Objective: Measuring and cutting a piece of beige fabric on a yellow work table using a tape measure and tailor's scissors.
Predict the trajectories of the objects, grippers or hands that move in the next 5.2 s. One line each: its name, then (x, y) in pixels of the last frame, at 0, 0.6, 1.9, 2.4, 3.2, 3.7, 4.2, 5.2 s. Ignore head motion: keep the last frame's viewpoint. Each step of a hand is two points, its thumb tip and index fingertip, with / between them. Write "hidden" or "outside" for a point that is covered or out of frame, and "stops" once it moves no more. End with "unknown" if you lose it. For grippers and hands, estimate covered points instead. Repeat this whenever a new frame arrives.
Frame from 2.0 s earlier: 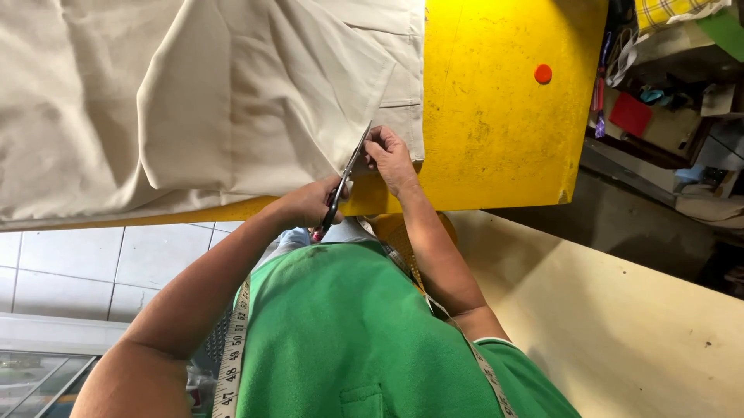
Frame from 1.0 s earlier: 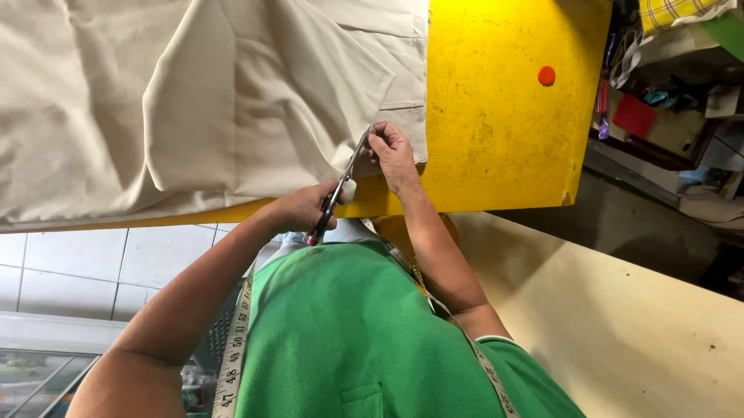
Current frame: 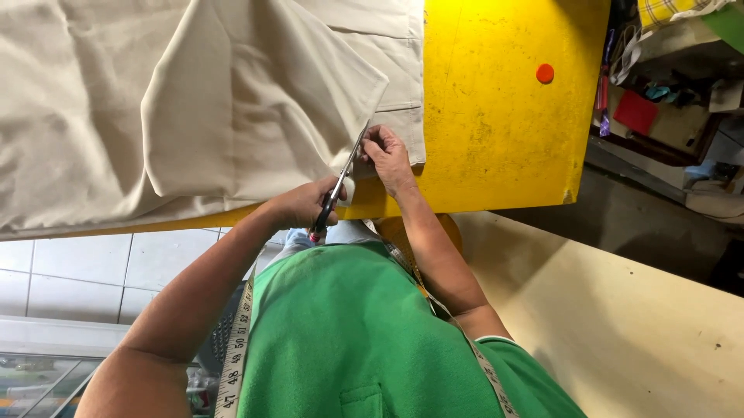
black-handled tailor's scissors: (339, 181) (336, 181) (331, 176) (329, 172) (329, 169) (328, 166) (329, 159) (319, 162)
left hand: (336, 231)/(345, 204) (329, 227)/(339, 201) (321, 228)/(333, 200) (316, 219)/(327, 193) (315, 219)/(325, 193) (317, 221)/(328, 195) (315, 212)/(329, 185) (297, 216)/(315, 185)
right hand: (361, 139)/(363, 139) (360, 135)/(361, 137) (365, 125)/(364, 128) (359, 130)/(358, 132) (357, 132)/(356, 133) (355, 137)/(355, 137) (372, 115)/(369, 111) (357, 123)/(358, 124)

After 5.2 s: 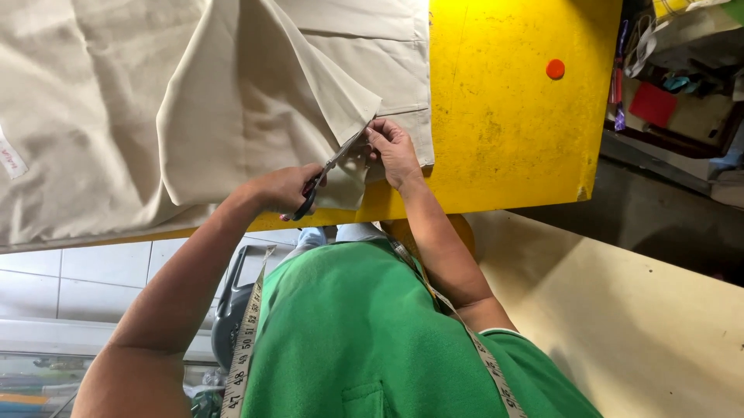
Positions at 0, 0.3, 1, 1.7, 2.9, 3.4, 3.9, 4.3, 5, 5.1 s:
black-handled tailor's scissors: (327, 168) (324, 168) (322, 167) (297, 181) outside outside outside (165, 212) (249, 248) (250, 246)
beige fabric trousers: (232, 122) (233, 123) (233, 122) (227, 125) (229, 94) (115, 88) (73, 106) (98, 128) (134, 158) (136, 159)
left hand: (307, 221)/(324, 190) (303, 220)/(320, 192) (299, 217)/(317, 186) (273, 231)/(289, 201) (149, 69)/(150, 24) (24, 116)/outside (12, 164)/outside (167, 263)/(171, 223) (254, 299)/(255, 263) (258, 296)/(257, 259)
right hand: (363, 128)/(365, 128) (363, 130)/(363, 130) (362, 130)/(363, 129) (357, 126)/(358, 123) (300, 74)/(292, 44) (236, 148)/(240, 150) (233, 174)/(235, 173) (240, 182)/(244, 176) (247, 186)/(255, 185) (248, 186)/(256, 185)

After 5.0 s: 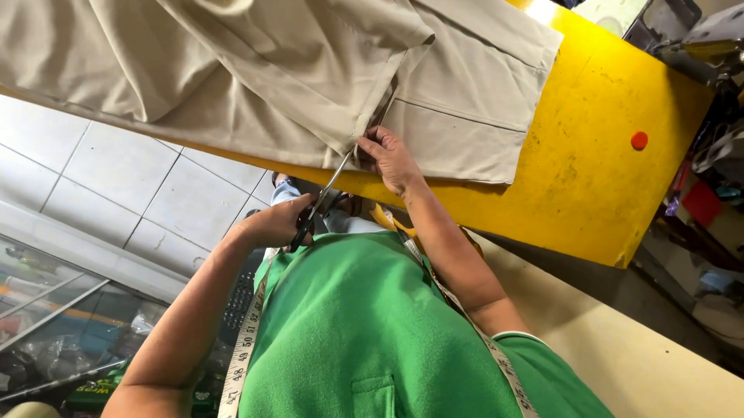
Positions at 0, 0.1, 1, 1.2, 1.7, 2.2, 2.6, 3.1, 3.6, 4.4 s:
black-handled tailor's scissors: (321, 197) (322, 197) (336, 182) (337, 182) (337, 178) (336, 180) (338, 174) stops
left hand: (311, 247)/(318, 214) (316, 246)/(321, 212) (341, 228)/(332, 200) (339, 229)/(333, 199) (331, 228)/(336, 194) (333, 230)/(337, 196) (338, 228)/(339, 196) (330, 227)/(335, 198) (333, 218)/(343, 187) (340, 218)/(333, 181)
right hand: (353, 137)/(358, 139) (353, 137)/(358, 140) (356, 142)/(359, 143) (357, 143)/(359, 144) (353, 143)/(357, 144) (354, 143)/(356, 143) (355, 145)/(357, 144) (366, 126)/(367, 126) stops

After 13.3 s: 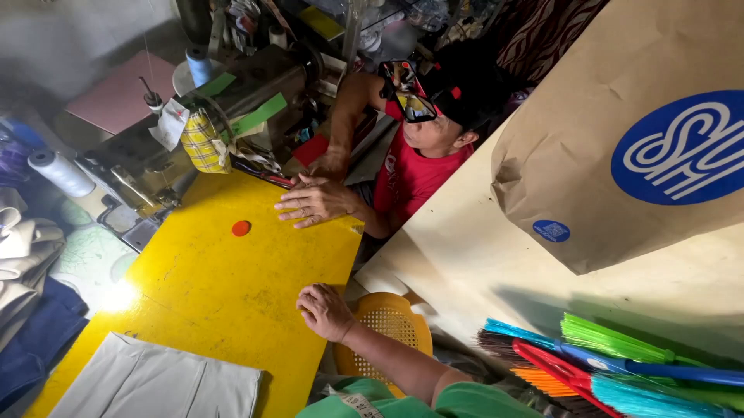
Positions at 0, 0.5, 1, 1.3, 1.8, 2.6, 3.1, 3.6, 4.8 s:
beige fabric trousers: (157, 385) (157, 385) (157, 385) (157, 385) (157, 385) outside outside outside outside
right hand: (303, 312)/(302, 309) (306, 311)/(304, 308) (303, 320)/(297, 315) (258, 370)/(244, 371) (204, 409)/(189, 408) outside outside outside outside

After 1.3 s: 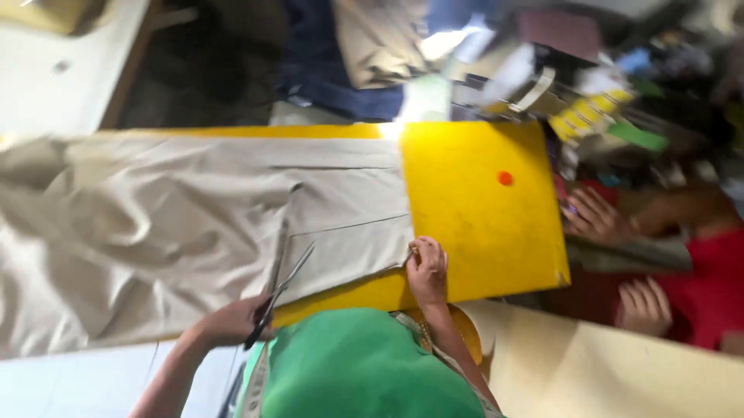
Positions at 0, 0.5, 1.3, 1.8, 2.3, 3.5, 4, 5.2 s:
black-handled tailor's scissors: (279, 291) (261, 301) (239, 335) (254, 331) (259, 326) (265, 316) (257, 315) (264, 307)
beige fabric trousers: (186, 232) (186, 232) (103, 290) (109, 291) (109, 299) (125, 273) (121, 272) (127, 270)
left hand: (268, 335)/(266, 322) (293, 341)/(278, 330) (246, 387)/(241, 371) (257, 381)/(257, 368) (279, 361)/(263, 352) (276, 354)/(269, 351) (269, 354)/(266, 348) (266, 354)/(267, 343)
right hand: (416, 256)/(411, 246) (381, 233)/(379, 223) (262, 271)/(267, 270) (266, 274)/(272, 269) (273, 276)/(275, 273) (280, 276)/(281, 271) (275, 278)/(280, 273) (272, 280)/(276, 274)

